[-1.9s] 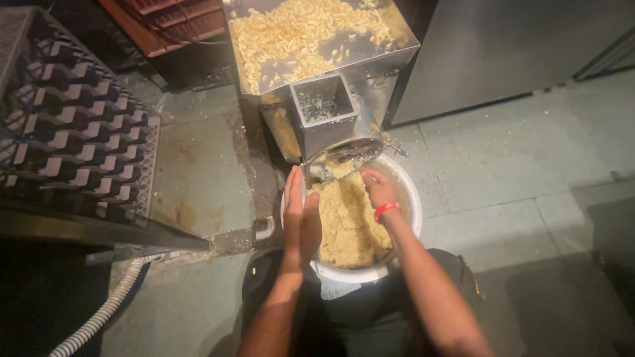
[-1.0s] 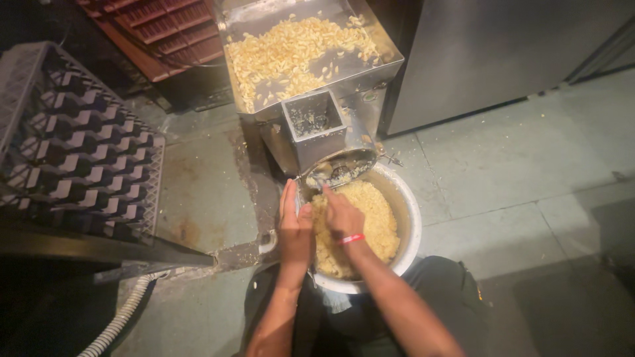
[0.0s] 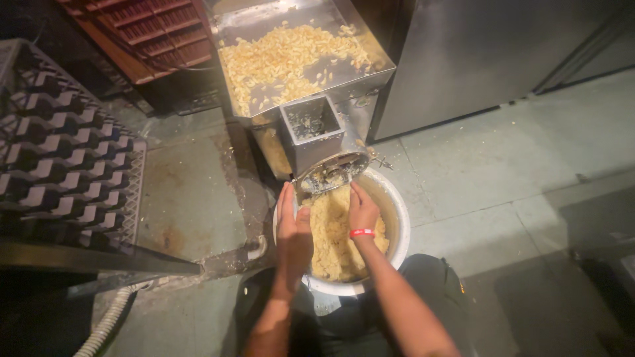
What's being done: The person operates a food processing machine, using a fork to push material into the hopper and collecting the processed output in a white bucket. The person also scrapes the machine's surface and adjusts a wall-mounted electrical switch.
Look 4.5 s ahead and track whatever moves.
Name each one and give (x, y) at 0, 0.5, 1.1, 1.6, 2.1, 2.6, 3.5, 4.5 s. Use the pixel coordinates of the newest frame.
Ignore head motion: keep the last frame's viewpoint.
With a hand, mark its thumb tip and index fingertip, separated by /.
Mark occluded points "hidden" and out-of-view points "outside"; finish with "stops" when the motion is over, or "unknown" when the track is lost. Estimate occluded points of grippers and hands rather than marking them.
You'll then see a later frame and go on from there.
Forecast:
metal fork: (349, 178) (328, 188) (316, 184) (357, 176) (340, 200) (336, 190) (371, 212) (359, 208)
round hinged metal grinder lid: (296, 205) (296, 204) (297, 207) (295, 205) (296, 206) (297, 206) (296, 205) (314, 223)
right hand: (354, 191)/(354, 182) (347, 192)/(339, 186) (325, 198)/(319, 185) (362, 186)/(363, 177) (359, 211)/(348, 202) (348, 202)/(341, 197) (386, 230)/(383, 220) (372, 234)/(369, 221)

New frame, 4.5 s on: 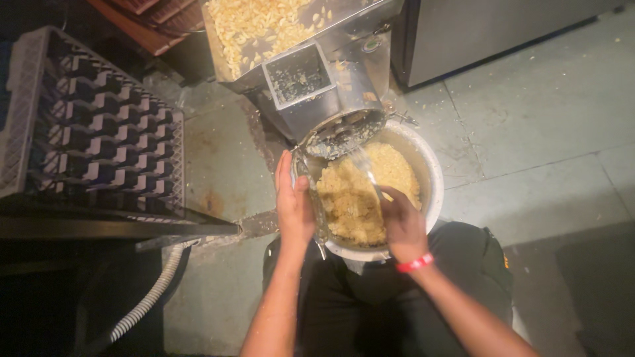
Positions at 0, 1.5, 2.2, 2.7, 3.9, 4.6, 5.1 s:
metal fork: (370, 176) (375, 125) (381, 192) (340, 151) (368, 141) (349, 156) (384, 151)
round hinged metal grinder lid: (311, 196) (294, 177) stops
right hand: (384, 205)/(382, 190) (380, 146)/(380, 135) (396, 202)/(392, 199) (350, 162)/(346, 153) (375, 158)/(373, 141) (367, 166)/(361, 159) (391, 166)/(388, 158)

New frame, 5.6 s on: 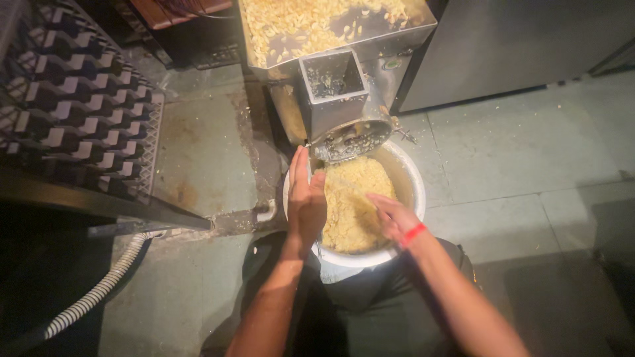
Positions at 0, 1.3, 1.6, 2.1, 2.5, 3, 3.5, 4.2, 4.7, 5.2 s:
metal fork: (360, 197) hidden (356, 160) (376, 205) (376, 247) (432, 113) (399, 148) (379, 94) (357, 33) (358, 32)
round hinged metal grinder lid: (310, 174) (311, 172) (310, 171) (313, 170) (324, 173) (356, 147) stops
metal screw latch: (405, 134) (405, 134) (405, 134) (405, 134) (405, 134) (401, 132) (396, 145) stops
left hand: (319, 174)/(303, 149) (320, 171)/(303, 148) (322, 172)/(304, 149) (322, 176)/(306, 149) (356, 176)/(337, 137) (382, 162)/(379, 126) (371, 159)/(377, 114) (347, 94)/(361, 87) (344, 49)/(342, 49) (347, 49)/(342, 52)
right hand: (375, 198)/(364, 193) (360, 185)/(359, 169) (365, 167)/(361, 161) (388, 231)/(385, 221) (390, 251)/(388, 246) (422, 129)/(406, 132) (403, 151)/(404, 140) (402, 151)/(406, 139) (406, 150)/(410, 138) (408, 149)/(409, 144)

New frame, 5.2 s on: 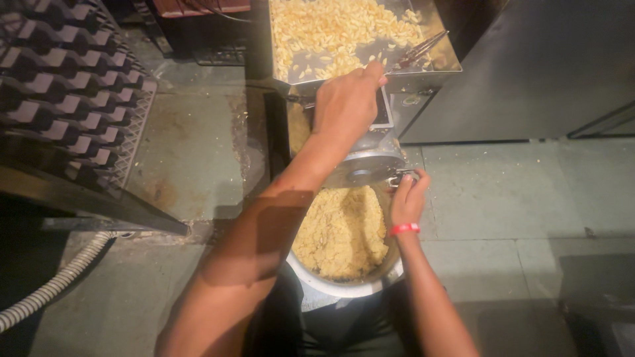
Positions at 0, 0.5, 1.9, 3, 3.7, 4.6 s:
left hand: (380, 80)/(373, 82) (378, 78)/(372, 79) (376, 79)/(370, 82) (366, 85)/(364, 83) (377, 78)/(371, 83) (381, 78)/(375, 82)
right hand: (410, 183)/(410, 178) (412, 183)/(411, 177) (392, 195)/(388, 189) (405, 185)/(399, 178) (417, 173)/(413, 167) (417, 177)/(413, 173)

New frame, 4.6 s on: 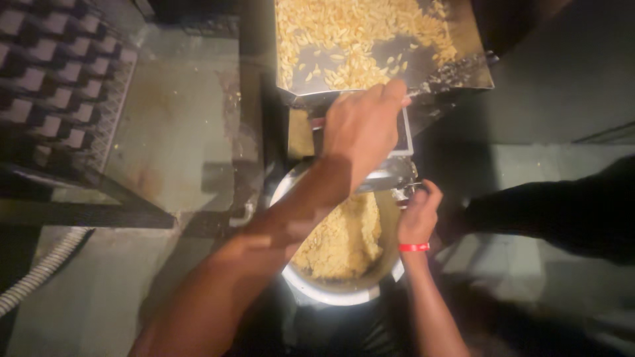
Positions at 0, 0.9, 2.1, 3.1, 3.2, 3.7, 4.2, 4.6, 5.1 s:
metal fork: (422, 89) (435, 74) (390, 150) hidden hidden hidden outside outside outside
metal screw latch: (410, 189) (409, 206) hidden hidden hidden hidden hidden hidden hidden
heap of peeled garlic cloves: (352, 35) (352, 35) (352, 35) (351, 39) (359, 53) (383, 44) (384, 70) (371, 61) (364, 69)
left hand: (404, 99)/(395, 102) (419, 104)/(418, 96) (382, 158)/(384, 156) outside outside outside outside outside outside
right hand: (424, 193)/(419, 185) (409, 215)/(406, 219) (414, 204)/(409, 202) outside outside outside (337, 28)/(334, 27) outside (295, 6)/outside

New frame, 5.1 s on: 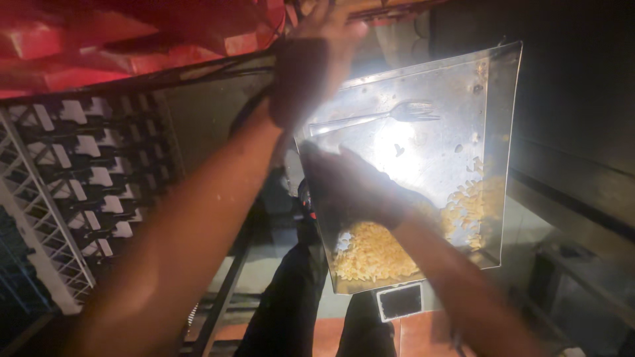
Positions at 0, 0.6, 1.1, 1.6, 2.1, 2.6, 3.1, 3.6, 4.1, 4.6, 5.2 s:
heap of peeled garlic cloves: (392, 243) (387, 241) (392, 239) (399, 237) (393, 218) (411, 292) (409, 316) (383, 247) (392, 241) (387, 224) (401, 317)
left hand: (356, 26)/(351, 4) (345, 68)/(341, 63) (343, 59)/(336, 39) (366, 233)/(358, 215) (387, 232)/(380, 215) (398, 298)/(397, 290) (408, 326)/(408, 319) (396, 306)/(392, 295) (382, 261)/(359, 247) (386, 247)/(378, 232) (388, 317)/(400, 302)
right hand: (330, 192)/(313, 162) (378, 227)/(370, 211) (430, 183)/(437, 161) (437, 224)/(437, 212) (414, 242)/(397, 230) (402, 314)/(422, 310) (416, 327)/(412, 308) (422, 290)/(419, 281) (421, 248)/(433, 236) (389, 244)/(389, 236) (424, 325)/(403, 312)

